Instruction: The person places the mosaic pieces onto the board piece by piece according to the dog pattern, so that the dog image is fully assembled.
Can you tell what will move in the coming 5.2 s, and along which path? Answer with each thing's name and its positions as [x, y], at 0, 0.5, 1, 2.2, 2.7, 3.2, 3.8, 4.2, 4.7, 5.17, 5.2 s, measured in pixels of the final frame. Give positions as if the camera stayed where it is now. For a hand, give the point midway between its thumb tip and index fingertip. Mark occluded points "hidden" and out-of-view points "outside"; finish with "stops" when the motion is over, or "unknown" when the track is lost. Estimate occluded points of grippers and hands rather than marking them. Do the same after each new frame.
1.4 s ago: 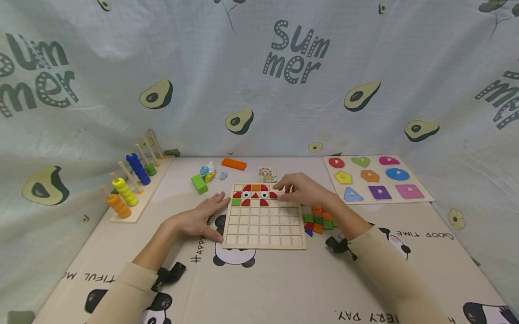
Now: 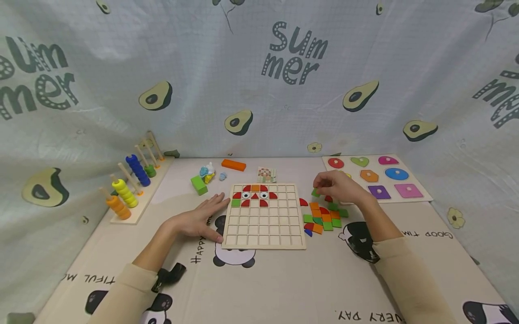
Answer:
green square tile: [316, 193] [275, 194] [273, 203] stops
red quarter-circle tile: [303, 202] [303, 202] hidden [303, 201] [303, 198] [255, 198] [235, 209] stops
right hand: [311, 192] [272, 193] [268, 202] [296, 202] [298, 198] [252, 197] [231, 210] [230, 211] [240, 202] [306, 193] [310, 193]

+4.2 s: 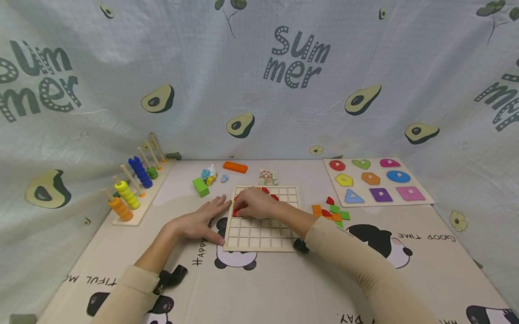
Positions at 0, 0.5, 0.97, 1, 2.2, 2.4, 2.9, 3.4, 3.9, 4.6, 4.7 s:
red quarter-circle tile: [330, 201] [330, 201] hidden hidden [285, 190] [258, 199] [245, 209] [244, 209] [246, 210] stops
right hand: [232, 213] [242, 204] [308, 195] [312, 195] [281, 190] [257, 200] [241, 208] [239, 209] [240, 210] stops

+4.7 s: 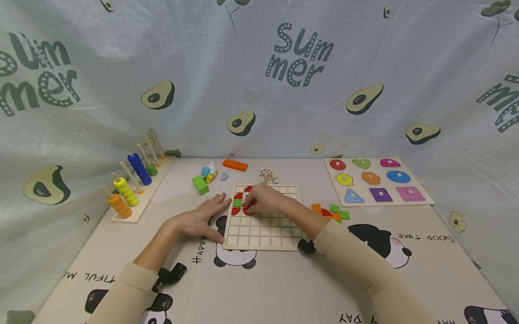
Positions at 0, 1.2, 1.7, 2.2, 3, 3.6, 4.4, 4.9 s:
orange square tile: [316, 207] [316, 207] [316, 207] [316, 207] [304, 195] [255, 210] stops
right hand: [242, 211] [242, 214] [247, 210] [300, 199] [299, 193] [249, 207] [251, 208] [303, 196]

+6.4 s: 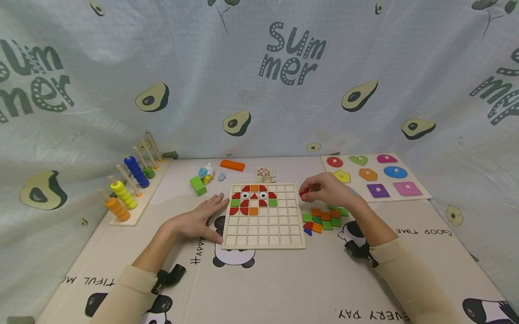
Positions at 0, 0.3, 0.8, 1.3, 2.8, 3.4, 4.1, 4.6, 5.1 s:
red quarter-circle tile: [303, 192] [272, 204] [262, 208] stops
red quarter-circle tile: [308, 226] [308, 226] [308, 226] [308, 226] [286, 204] [273, 209] stops
right hand: [298, 197] [268, 206] [257, 210] [259, 211] [282, 204] [266, 212] [264, 214] [268, 214] [282, 201]

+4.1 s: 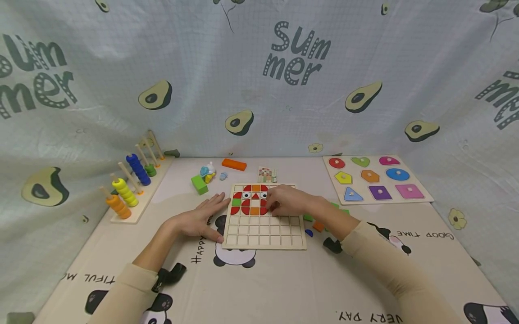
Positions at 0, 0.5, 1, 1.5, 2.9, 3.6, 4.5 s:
green square tile: [308, 217] [308, 217] [308, 217] [308, 217] [253, 218] stops
right hand: [265, 214] [270, 214] [284, 201] [307, 211] [246, 217] [252, 219] [311, 207]

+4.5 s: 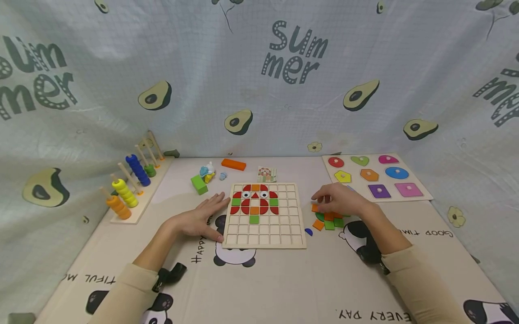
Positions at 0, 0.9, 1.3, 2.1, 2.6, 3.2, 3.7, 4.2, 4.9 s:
orange square tile: [315, 208] [317, 206] [280, 202] [264, 219] stops
orange square tile: [319, 225] [319, 225] [319, 225] [319, 225] [319, 225] [319, 225] [318, 225] [317, 222] [276, 211]
right hand: [310, 206] [308, 205] [276, 202] [262, 221] [261, 219] [270, 210] [310, 220] [310, 223] [271, 211]

